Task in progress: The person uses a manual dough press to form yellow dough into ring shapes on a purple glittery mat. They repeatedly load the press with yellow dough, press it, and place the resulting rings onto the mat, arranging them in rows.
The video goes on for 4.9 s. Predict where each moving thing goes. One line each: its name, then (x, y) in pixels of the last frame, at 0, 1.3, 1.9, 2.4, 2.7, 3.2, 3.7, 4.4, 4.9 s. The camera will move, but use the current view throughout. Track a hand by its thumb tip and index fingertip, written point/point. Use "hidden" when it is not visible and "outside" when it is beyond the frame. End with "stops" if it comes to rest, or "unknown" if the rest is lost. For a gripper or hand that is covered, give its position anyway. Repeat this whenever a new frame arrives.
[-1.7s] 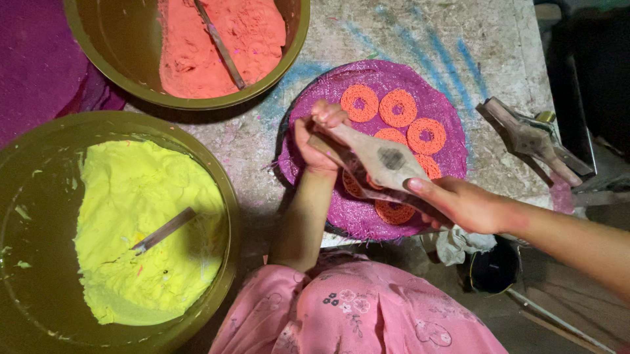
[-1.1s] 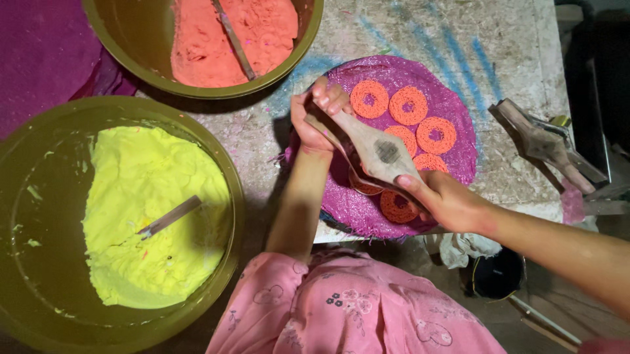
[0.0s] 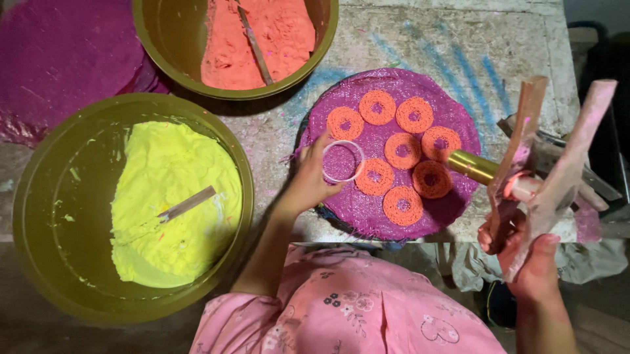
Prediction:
wooden dough press with brass nozzle (orange dough): (532, 187) (352, 160) (354, 153) (373, 150) (427, 128) (577, 148) (489, 93) (462, 89) (462, 89)
wooden dough press with brass nozzle (yellow dough): (561, 162) (561, 162) (561, 162) (561, 162) (561, 162) (561, 162) (561, 162) (550, 156) (416, 154)
white plastic ring mold: (342, 161) (342, 180) (342, 180) (342, 180) (343, 178) (329, 178) (300, 231) (299, 220) hidden
left hand: (343, 187)/(325, 130) (257, 114)/(281, 125) (267, 99)/(286, 115) (295, 108)/(309, 119) (350, 168)/(328, 142) (346, 203)/(303, 165) (318, 246)/(279, 216) (310, 218)/(291, 196) (324, 117)/(366, 94)
right hand: (562, 242)/(502, 201) (378, 171)/(388, 194) (374, 167)/(385, 163) (396, 164)/(413, 169) (455, 152)/(452, 171) (583, 187)/(538, 185) (481, 114)/(508, 111) (553, 182)/(580, 166) (458, 176)/(433, 181)

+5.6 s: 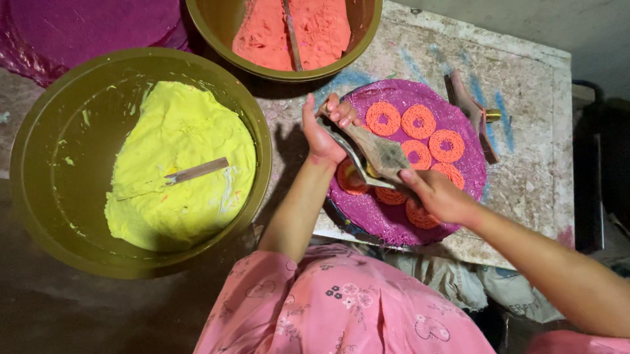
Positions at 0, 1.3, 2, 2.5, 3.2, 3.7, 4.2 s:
wooden dough press with brass nozzle (yellow dough): (379, 159) (437, 182) (472, 196) (502, 168) (499, 169) (547, 166) (387, 298)
left hand: (310, 89)/(328, 109) (382, 99)/(395, 120) (419, 115)/(427, 135) (456, 82)/(461, 101) (459, 115)/(472, 149) (443, 169)/(458, 147) (348, 287)/(369, 262)
right hand: (404, 171)/(409, 197) (461, 200)/(448, 217) (480, 212)/(477, 227) (507, 185)/(503, 201) (510, 189)/(501, 208) (532, 190)/(517, 199) (434, 293)/(423, 213)

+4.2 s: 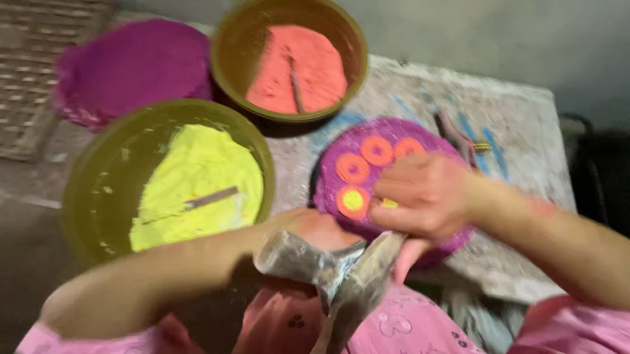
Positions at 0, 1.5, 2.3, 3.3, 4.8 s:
wooden dough press with brass nozzle (yellow dough): (354, 275) (78, 223) (73, 227) (122, 200) (127, 185)
flat wooden spatula: (211, 198) (186, 179) (190, 226) (128, 175) (115, 177)
left hand: (334, 286)/(353, 264) (96, 207)/(58, 199) (92, 212)/(48, 204) (140, 198)/(108, 173) (142, 194)/(115, 168)
right hand: (401, 279)/(391, 212) (221, 168)/(205, 171) (202, 227)/(199, 225) (190, 158)/(171, 155) (168, 169)/(143, 160)

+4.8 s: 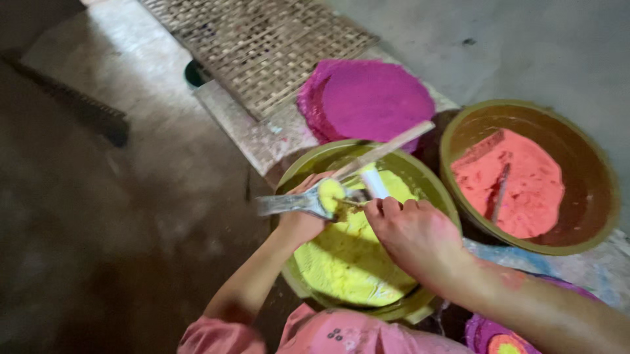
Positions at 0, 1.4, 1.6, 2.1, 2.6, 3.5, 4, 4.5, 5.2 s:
wooden dough press with brass nozzle (yellow dough): (330, 197) (283, 155) (351, 211) (397, 293) (484, 324) outside outside outside outside
purple glittery mat with dough rings: (527, 329) (527, 329) (527, 329) (527, 329) (527, 329) outside outside outside outside
round tray lined with magenta mats: hidden (559, 339) (559, 339) (559, 339) (559, 339) outside outside outside outside
flat wooden spatula: (356, 204) (339, 249) (341, 246) (346, 240) (350, 234) stops
left hand: (333, 209)/(333, 179) (303, 171)/(302, 161) (356, 241)/(369, 224) (393, 293)/(394, 273) (455, 320)/(464, 296) (577, 294)/(562, 276) (497, 315)/(498, 306) (502, 337)/(492, 305) outside
right hand: (396, 224)/(383, 204) (357, 255)/(344, 233) (433, 222)/(433, 162) (435, 337)/(434, 330) outside/(468, 343) outside outside outside outside

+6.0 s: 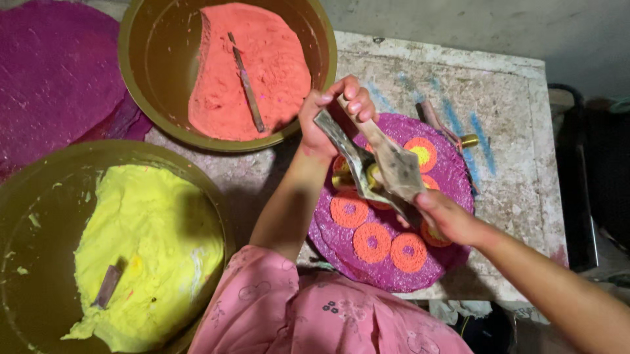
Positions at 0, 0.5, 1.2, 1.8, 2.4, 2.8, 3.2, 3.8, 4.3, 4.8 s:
wooden dough press with brass nozzle (yellow dough): (388, 171) (379, 197) (415, 235) (408, 231) (445, 248) (446, 235) (426, 187) (406, 194) (512, 248) (506, 255)
left hand: (326, 96)/(345, 97) (316, 126)/(332, 135) (353, 164)/(369, 172) (353, 155)/(375, 170) (407, 166)/(417, 184) (411, 154)/(423, 170) (380, 100)/(391, 116) (357, 105)/(397, 122) (307, 207)/(303, 191) (317, 193)/(309, 181)
right hand: (419, 195)/(393, 199) (411, 216)/(404, 232) (450, 258)/(437, 280) (432, 250)/(422, 259) (470, 277)/(466, 290) (471, 258)/(454, 268) (453, 206)/(444, 208) (431, 216)/(409, 209) (496, 275)/(532, 284) (480, 231)/(499, 222)

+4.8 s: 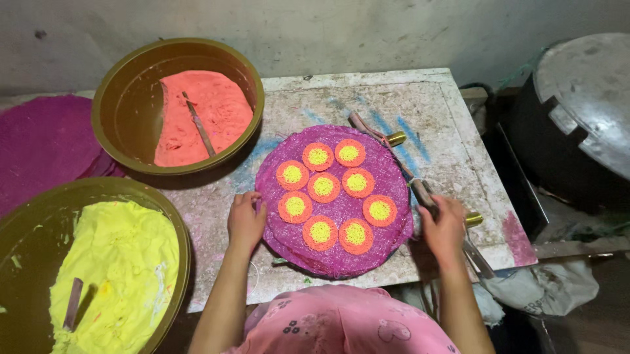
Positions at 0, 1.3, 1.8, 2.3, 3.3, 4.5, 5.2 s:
purple glittery mat with dough rings: (335, 200) (410, 140) (419, 109) (418, 114) stops
round tray lined with magenta mats: (334, 204) (334, 204) (334, 204) (335, 195) (300, 220) (313, 206) (320, 204)
left hand: (266, 200)/(259, 191) (361, 107)/(367, 84) (393, 75)/(396, 59) (308, 138)/(307, 124) (238, 248)/(239, 233) (278, 252)/(286, 239) (249, 289)/(239, 273)
right hand: (418, 206)/(432, 194) (481, 99)/(485, 98) (484, 72)/(487, 68) (404, 162)/(407, 151) (361, 180)/(349, 173) (389, 199)/(394, 181) (452, 252)/(484, 236)

